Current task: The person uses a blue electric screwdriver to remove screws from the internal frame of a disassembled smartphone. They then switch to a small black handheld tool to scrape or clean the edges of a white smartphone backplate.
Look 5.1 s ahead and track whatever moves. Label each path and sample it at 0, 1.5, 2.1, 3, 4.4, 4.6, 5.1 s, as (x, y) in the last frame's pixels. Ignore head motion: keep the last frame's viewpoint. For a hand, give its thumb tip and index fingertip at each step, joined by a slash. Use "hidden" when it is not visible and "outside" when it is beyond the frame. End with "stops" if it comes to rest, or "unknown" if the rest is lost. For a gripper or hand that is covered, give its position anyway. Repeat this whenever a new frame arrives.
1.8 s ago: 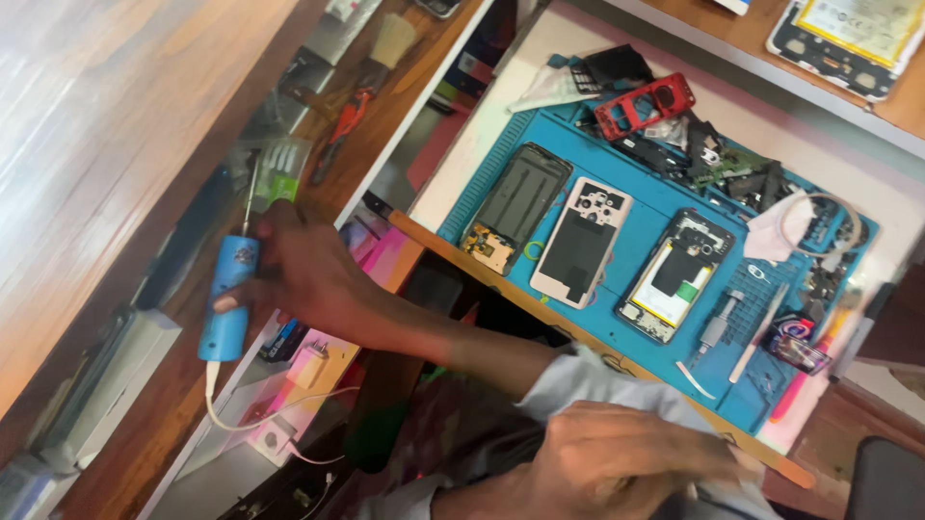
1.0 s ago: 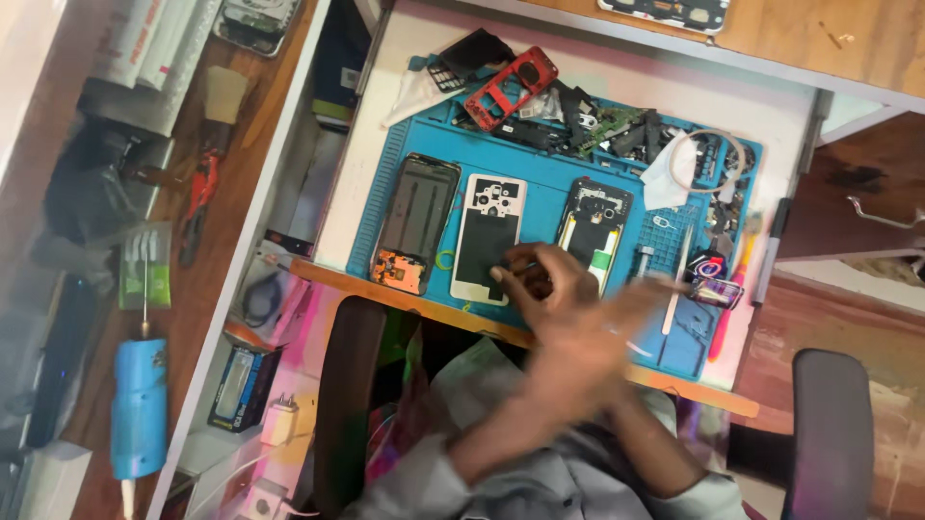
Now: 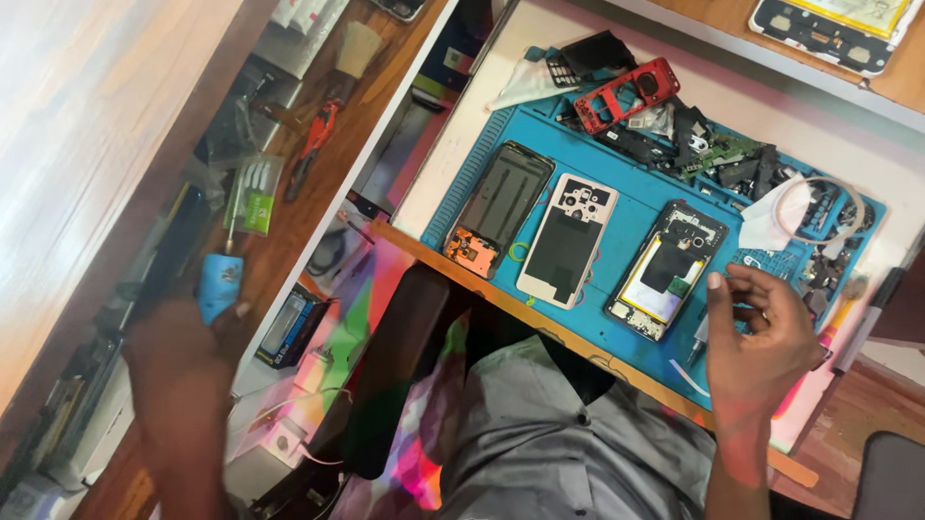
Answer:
blue corded soldering iron: (214, 300) (200, 319) stops
black glue tube: hidden hidden (861, 359) (679, 295) (664, 305) (670, 305) (683, 329)
small black glue cap: hidden hidden hidden (724, 288) (698, 281) (697, 257) (764, 308)
left hand: (240, 303)/(203, 322) (424, 289)/(413, 273) (698, 379)/(704, 362) (663, 295)/(684, 270) (651, 320)/(634, 350) (638, 300)/(631, 348) (657, 333)/(616, 350)
right hand: (715, 278)/(730, 277) (806, 292)/(834, 291) (841, 340)/(884, 330) (689, 326)/(700, 304) (662, 341)/(666, 346) (679, 327)/(681, 354) (664, 336)/(660, 359)

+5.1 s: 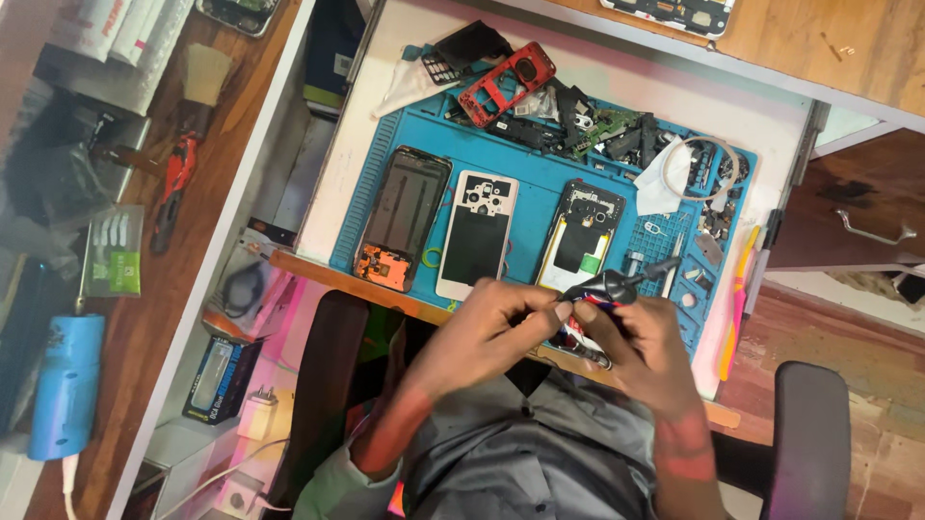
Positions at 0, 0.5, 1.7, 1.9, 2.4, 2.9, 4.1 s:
black glue tube: (601, 298) (594, 285) (617, 276) (593, 279) (629, 283) (724, 262) (614, 282)
small black glue cap: (662, 267) hidden (687, 290) (645, 283) hidden hidden (519, 160)
white smartphone backplate: (478, 234) (478, 234) (478, 234) (478, 234) (478, 234) (478, 234) (464, 269)
left hand: (568, 308)/(535, 330) (565, 293)/(555, 305) (584, 302)/(580, 253) (561, 282)/(551, 260) (601, 296)/(575, 285) (538, 196)/(535, 184) (487, 232)/(492, 179)
right hand: (578, 309)/(580, 330) (651, 305)/(611, 303) (603, 290)/(605, 276) (591, 306)/(584, 288) (629, 301)/(630, 262) (712, 262)/(718, 239) (624, 298)/(606, 242)

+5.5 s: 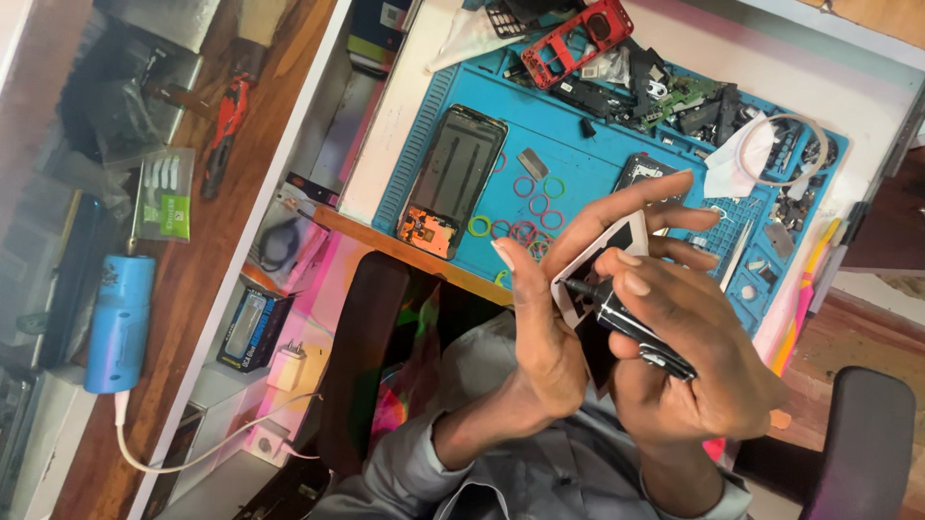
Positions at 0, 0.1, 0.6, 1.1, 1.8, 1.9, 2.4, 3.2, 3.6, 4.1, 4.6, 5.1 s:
black glue tube: (636, 326) (634, 332) (654, 335) (660, 341) (681, 331) (693, 329) (760, 312) (698, 297) (697, 300) (684, 314) (702, 288) (705, 289)
white smartphone backplate: (604, 299) (605, 301) (616, 307) (626, 314) (634, 324) (635, 324) (617, 309) (630, 313) stops
left hand: (483, 245)/(668, 205) (482, 247)/(670, 203) (498, 252)/(683, 212) (508, 254)/(688, 223) (524, 258)/(700, 226) (528, 258)/(702, 224) (517, 239)/(674, 202) (535, 247)/(696, 218) (536, 249)/(699, 222) (537, 253)/(699, 225) (538, 251)/(698, 224) (540, 249)/(693, 216)
right hand: (615, 319)/(642, 278) (613, 314)/(637, 277) (632, 313)/(661, 280) (636, 316)/(669, 287) (652, 315)/(690, 289) (664, 312)/(700, 273) (731, 296)/(743, 266) (682, 301)/(676, 256) (678, 298)/(667, 251) (672, 309)/(665, 255) (686, 278)/(678, 243) (693, 274)/(685, 245)

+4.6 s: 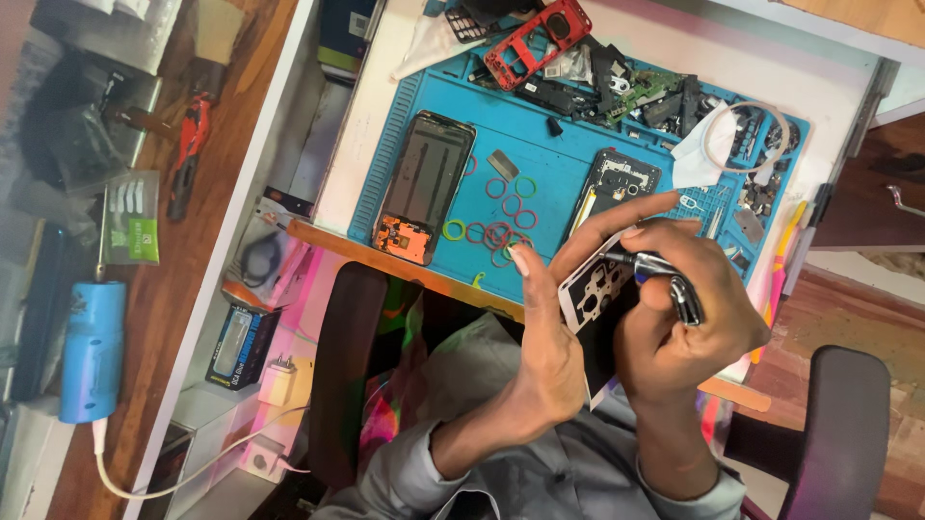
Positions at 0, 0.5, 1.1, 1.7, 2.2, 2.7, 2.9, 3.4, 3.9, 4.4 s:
black glue tube: (666, 277) (669, 277) (675, 273) (700, 256) (746, 268) (833, 246) (770, 312) (620, 306) stops
white smartphone backplate: (601, 315) (603, 312) (603, 318) (606, 320) (585, 266) (643, 310) (612, 260) (620, 257) stops
left hand: (501, 249)/(662, 212) (501, 247)/(658, 204) (500, 253)/(655, 199) (509, 252)/(652, 216) (429, 243)/(535, 151) (610, 264)/(693, 216) (581, 219)/(652, 157) (594, 203)/(654, 154) (602, 208)/(659, 150) (611, 202)/(667, 149)
right hand: (647, 268)/(644, 233) (654, 264)/(650, 234) (661, 255)/(658, 230) (682, 240)/(679, 215) (772, 280)/(743, 251) (824, 255)/(810, 252) (766, 305)/(749, 271) (581, 301)/(594, 261) (585, 290)/(595, 259) (594, 289)/(600, 260)

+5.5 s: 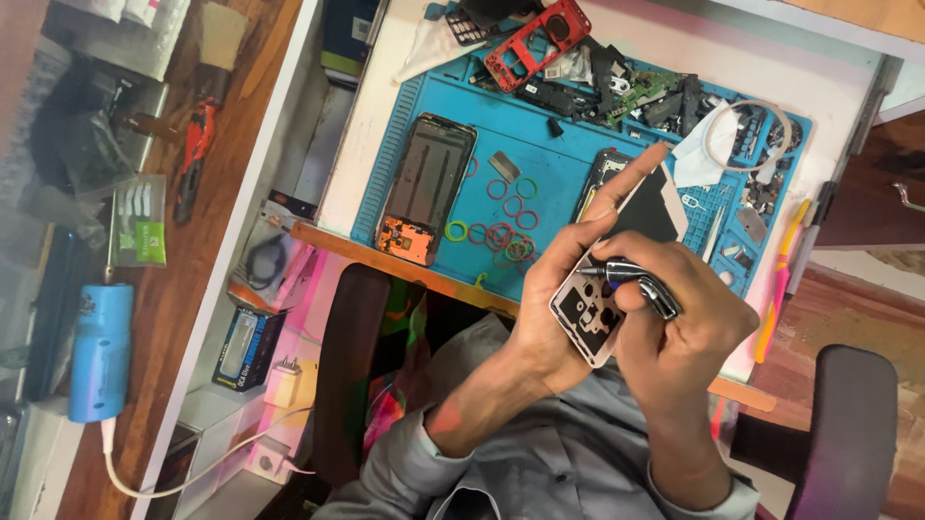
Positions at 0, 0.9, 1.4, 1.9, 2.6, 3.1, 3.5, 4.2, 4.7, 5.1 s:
black glue tube: (639, 282) (641, 272) (646, 265) (657, 265) (665, 267) (663, 279) (683, 264) (695, 259) (689, 274) (708, 258)
white smartphone backplate: (619, 264) (615, 268) (611, 269) (612, 275) (610, 285) (612, 289) (611, 293) (609, 300) stops
left hand: (606, 207)/(658, 147) (591, 215)/(649, 156) (585, 210)/(642, 167) (586, 205)/(647, 175) (590, 212)/(656, 179) (590, 223)/(659, 188) (591, 225)/(659, 191) (585, 232)/(662, 184) (594, 229)/(674, 190) (592, 235)/(671, 192)
right hand: (633, 257)/(616, 241) (626, 247)/(617, 231) (624, 240)/(620, 226) (629, 244)/(625, 229) (635, 256)/(636, 235) (644, 249)/(640, 234) (653, 242)/(652, 225) (660, 236)/(663, 226) (663, 244)/(663, 228) (677, 235)/(677, 221)

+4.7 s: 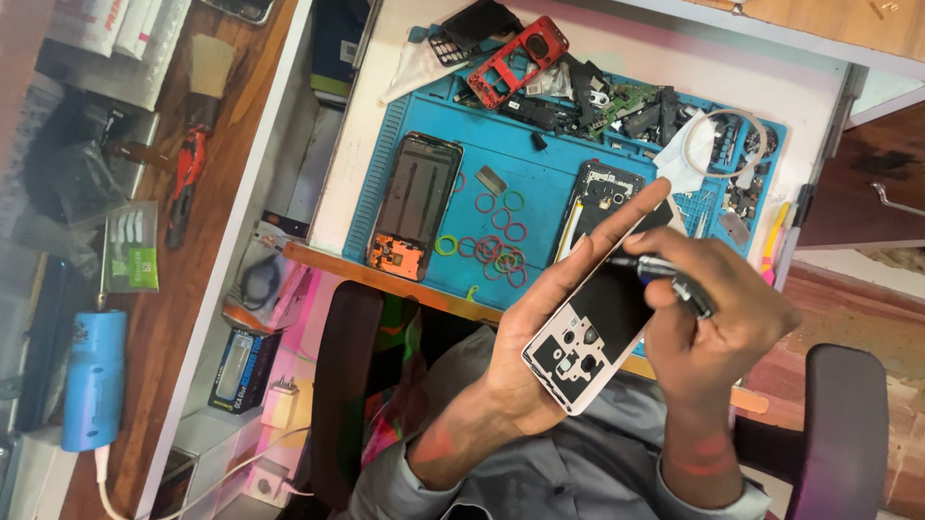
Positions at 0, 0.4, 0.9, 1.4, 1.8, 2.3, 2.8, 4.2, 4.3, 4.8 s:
black glue tube: (675, 279) (692, 263) (698, 263) (709, 253) (712, 251) (720, 247) (723, 237) (791, 252) (738, 254) (651, 261)
white smartphone backplate: (603, 306) (603, 309) (602, 312) (602, 315) (608, 320) (611, 321) (609, 324) (589, 325) (591, 323) (599, 335)
left hand: (581, 237)/(656, 198) (579, 242)/(654, 201) (581, 243)/(663, 195) (585, 245)/(663, 201) (584, 250)/(646, 212) (589, 256)/(652, 211) (590, 261)/(651, 211) (509, 242)/(588, 189) (522, 258)/(586, 198) (560, 277)/(609, 220)
right hand: (649, 250)/(648, 235) (661, 242)/(661, 228) (684, 248)/(674, 229) (693, 237)/(684, 224) (703, 230)/(691, 218) (712, 225)/(698, 210) (711, 218)/(698, 208) (789, 253)/(761, 242) (740, 254)/(709, 230) (637, 234)/(630, 224)

